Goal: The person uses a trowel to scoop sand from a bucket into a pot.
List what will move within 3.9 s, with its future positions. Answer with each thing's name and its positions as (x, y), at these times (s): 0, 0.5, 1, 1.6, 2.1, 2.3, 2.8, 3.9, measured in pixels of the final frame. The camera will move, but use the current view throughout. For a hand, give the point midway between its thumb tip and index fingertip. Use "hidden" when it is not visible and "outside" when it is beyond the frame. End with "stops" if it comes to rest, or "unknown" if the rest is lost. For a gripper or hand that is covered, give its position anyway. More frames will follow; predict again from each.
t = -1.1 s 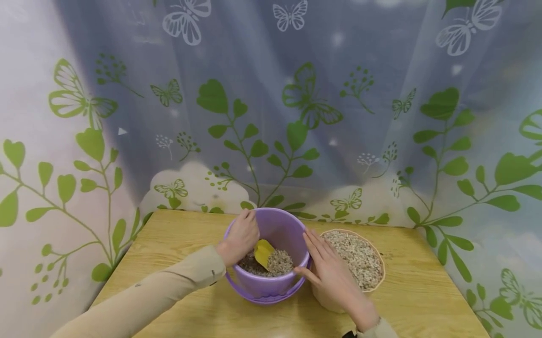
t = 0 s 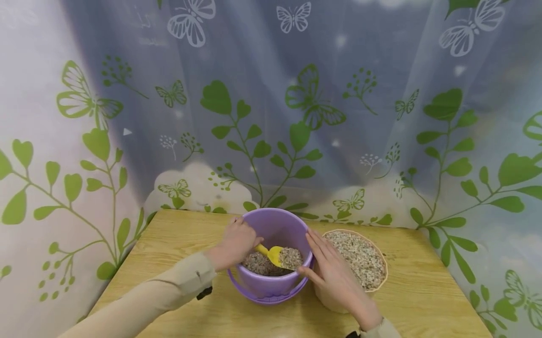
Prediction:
yellow plastic trowel: (276, 254) (272, 242) (269, 241) (274, 238) (306, 231) (322, 232) (344, 248) (349, 251)
left hand: (256, 240) (246, 231) (241, 231) (244, 230) (273, 223) (289, 222) (316, 233) (326, 231)
right hand: (302, 247) (302, 246) (301, 246) (357, 247) (370, 257) stops

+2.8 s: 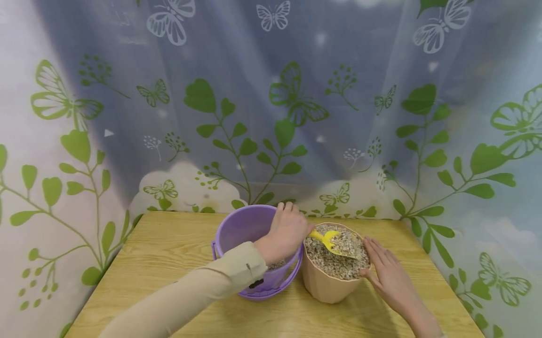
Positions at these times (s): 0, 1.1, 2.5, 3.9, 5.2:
yellow plastic trowel: (330, 240) (334, 242) (314, 240) (315, 216) (263, 249)
left hand: (303, 228) (312, 225) (299, 213) (287, 201) (244, 235)
right hand: (355, 249) (356, 250) (355, 249) (353, 247) (281, 238)

